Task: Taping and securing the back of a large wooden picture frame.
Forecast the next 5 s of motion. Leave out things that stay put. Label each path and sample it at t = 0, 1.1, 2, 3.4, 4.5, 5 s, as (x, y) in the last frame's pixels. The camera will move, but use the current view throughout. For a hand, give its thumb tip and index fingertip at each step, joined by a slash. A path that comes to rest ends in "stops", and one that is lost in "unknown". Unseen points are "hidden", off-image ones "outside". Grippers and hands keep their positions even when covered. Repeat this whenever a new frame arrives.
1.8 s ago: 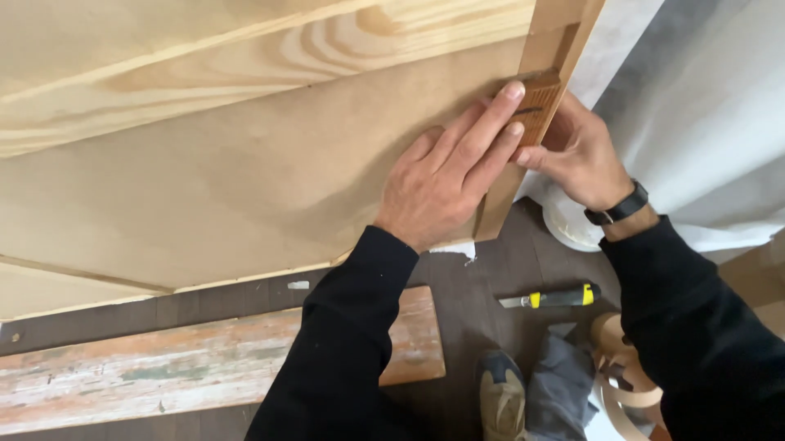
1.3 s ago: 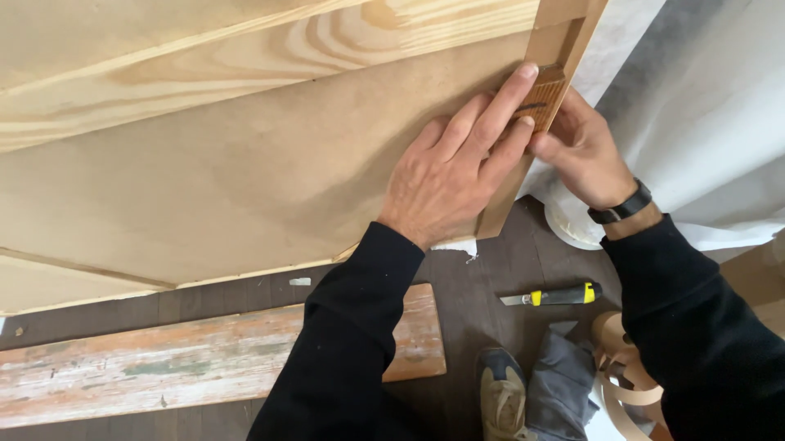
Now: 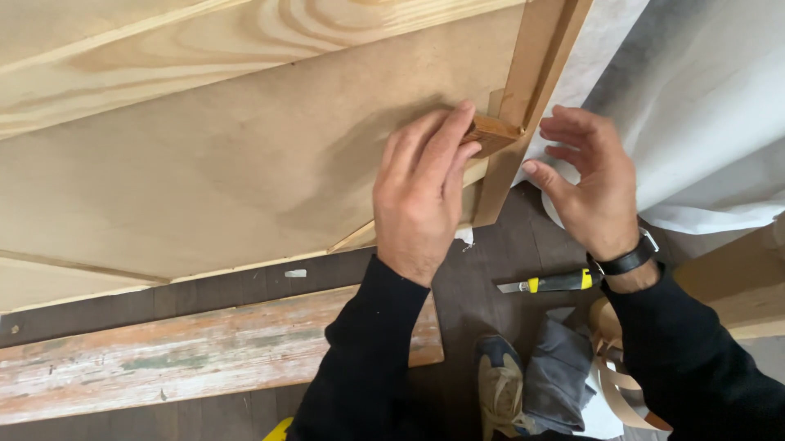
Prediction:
small wooden block: (493, 134) (482, 131) (441, 345) (467, 346) stops
left hand: (473, 147)/(470, 108) (466, 130)/(448, 96) (431, 351)/(418, 333) (456, 345)/(447, 325) stops
right hand: (525, 172)/(558, 114) (499, 168)/(528, 100) (516, 152)/(535, 99) (540, 146)/(544, 96) (521, 153)/(541, 94) (545, 146)/(541, 98)

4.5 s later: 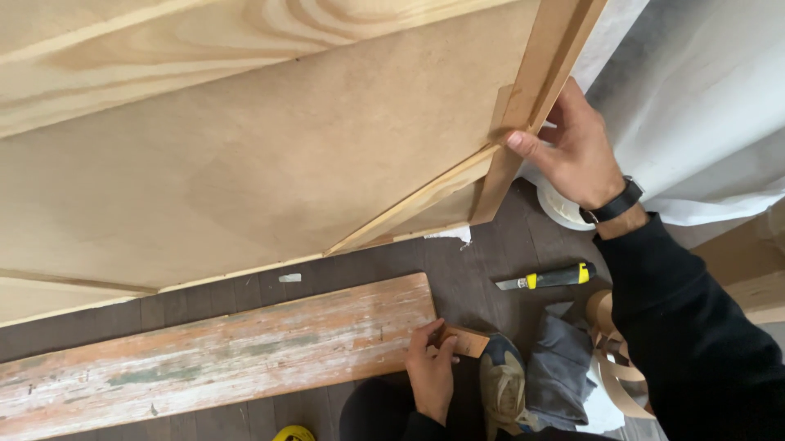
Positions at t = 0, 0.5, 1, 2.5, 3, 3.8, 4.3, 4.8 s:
small wooden block: (464, 342) (462, 342) (461, 342) (431, 341) (408, 350) stops
yellow and black utility knife: (552, 278) (552, 278) (552, 278) (549, 274) (548, 268) (554, 266) (543, 266) (532, 234)
left hand: (454, 342)/(444, 322) (451, 342)/(442, 323) (451, 343)/(441, 322) (429, 332)/(430, 322) (451, 270)/(449, 260) (487, 149)/(458, 181) (463, 196)/(450, 189) (478, 191)/(472, 178)
right hand: (509, 141)/(526, 79) (532, 133)/(526, 83) (534, 141)/(523, 87) (524, 299)/(512, 267) (550, 278)/(546, 243) (553, 286)/(551, 255) (555, 283)/(534, 236) (559, 253)/(537, 213)

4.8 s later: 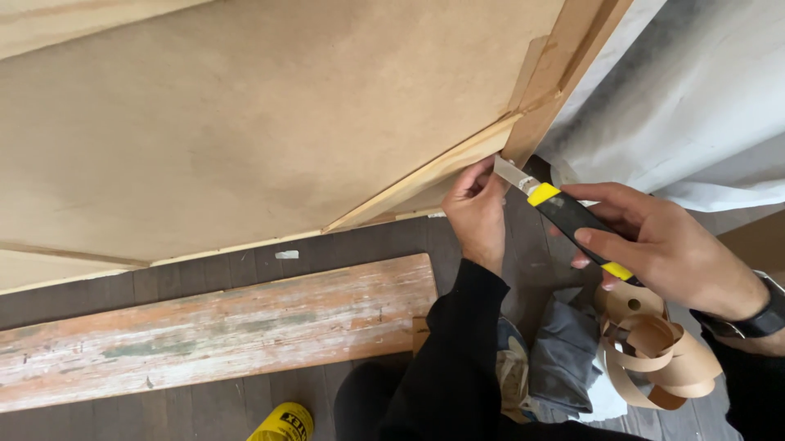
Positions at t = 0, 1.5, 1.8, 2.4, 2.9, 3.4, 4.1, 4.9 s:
yellow and black utility knife: (569, 218) (575, 210) (576, 209) (597, 254) (599, 249) (584, 219) (581, 204) (587, 195)
left hand: (502, 172)/(495, 158) (493, 169)/(493, 163) (496, 170)/(496, 165) (498, 136)/(473, 187) (501, 144)/(472, 179) (491, 174)/(486, 158) (497, 164)/(494, 154) (496, 164)/(495, 155)
right hand: (589, 240)/(566, 197) (593, 236)/(569, 189) (595, 236)/(570, 188) (622, 274)/(594, 226) (611, 269)/(593, 225) (605, 259)/(596, 207) (605, 242)/(595, 193) (610, 234)/(601, 187)

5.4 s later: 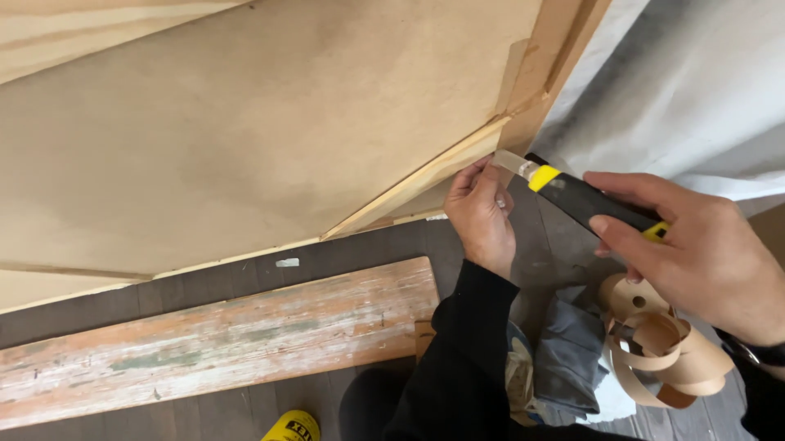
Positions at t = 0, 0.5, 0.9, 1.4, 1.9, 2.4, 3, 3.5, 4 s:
yellow and black utility knife: (577, 200) (581, 197) (585, 194) (595, 186) (609, 185) (625, 172) (607, 264) (510, 251) (506, 244)
left hand: (490, 168)/(489, 160) (489, 169)/(489, 164) (487, 170)/(485, 165) (488, 170)/(485, 166) (488, 169)/(485, 164) (486, 169)/(483, 165) (442, 233)/(441, 228) (444, 222)/(445, 213) (468, 219)/(465, 210)
right hand: (607, 236)/(594, 187) (617, 228)/(602, 184) (625, 228)/(609, 180) (630, 220)/(614, 173) (647, 210)/(630, 162) (673, 188)/(651, 145) (603, 286)/(614, 258) (516, 267)/(524, 245) (510, 260)/(518, 238)

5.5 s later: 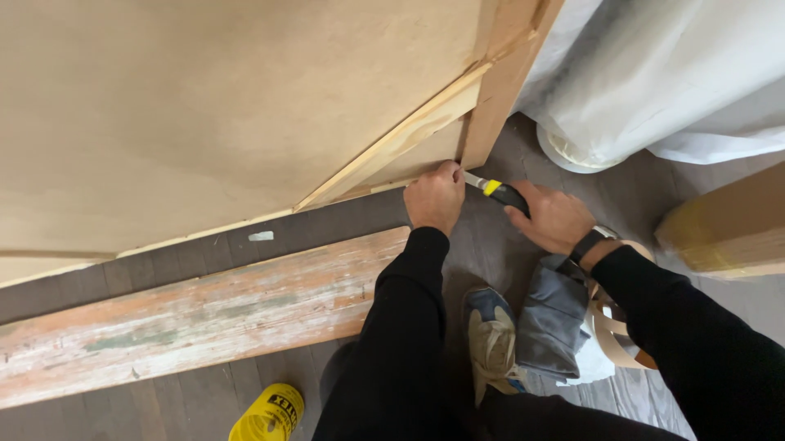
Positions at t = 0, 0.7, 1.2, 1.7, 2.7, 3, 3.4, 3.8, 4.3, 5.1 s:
yellow and black utility knife: (505, 196) (510, 193) (510, 192) (516, 193) (541, 208) (546, 221) stops
left hand: (459, 173)/(453, 176) (458, 174)/(453, 174) (456, 174)/(451, 174) (454, 177)/(449, 177) (439, 191)/(437, 191) (440, 299)/(437, 294) (448, 317)/(442, 320) (446, 314)/(439, 316) stops
right hand: (512, 209)/(515, 188) (513, 209)/(517, 185) (514, 208)/(519, 184) (518, 210)/(525, 185) (540, 225)/(545, 204) (486, 188)/(499, 175) (464, 209)/(474, 181) (435, 221)/(438, 197) (456, 198)/(462, 182) (452, 200)/(457, 181)

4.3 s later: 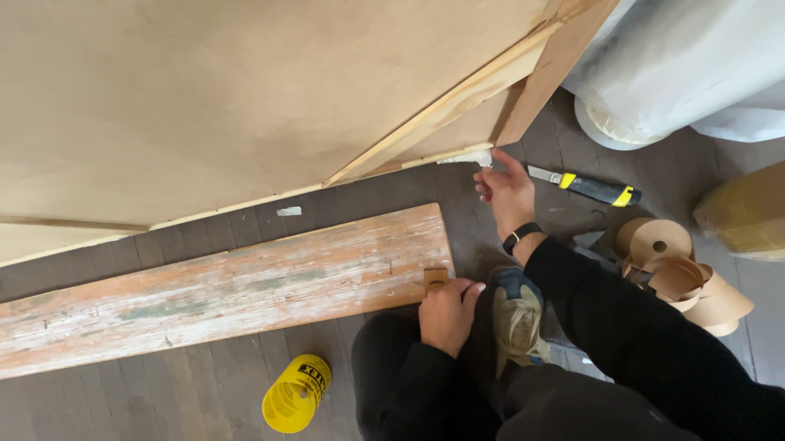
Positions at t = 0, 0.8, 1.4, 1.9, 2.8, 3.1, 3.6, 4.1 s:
right hand: (487, 171)/(494, 154) (482, 173)/(488, 152) (480, 172)/(478, 174) (499, 155)/(510, 157) (500, 150)/(532, 133) (515, 122)/(536, 112) (559, 50)/(586, 41) (533, 103)/(551, 103)

